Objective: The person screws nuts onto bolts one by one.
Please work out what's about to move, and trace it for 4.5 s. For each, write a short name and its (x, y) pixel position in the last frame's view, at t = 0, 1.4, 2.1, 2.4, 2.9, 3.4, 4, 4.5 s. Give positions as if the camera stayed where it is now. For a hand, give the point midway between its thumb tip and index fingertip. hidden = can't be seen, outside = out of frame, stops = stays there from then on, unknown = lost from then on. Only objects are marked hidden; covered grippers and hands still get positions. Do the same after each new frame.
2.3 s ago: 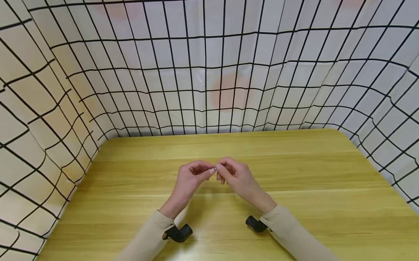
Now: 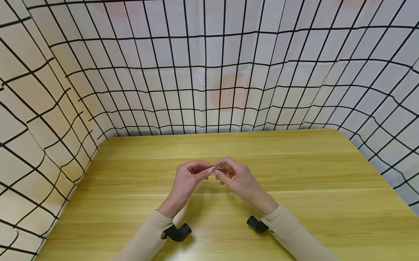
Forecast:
silver metal bolt: (217, 168) (215, 167) (215, 168) (215, 169) (216, 174) stops
small silver hex nut: (214, 167) (212, 167) (211, 168) (211, 169) (212, 174) stops
left hand: (221, 167) (220, 166) (220, 167) (220, 168) (220, 173) stops

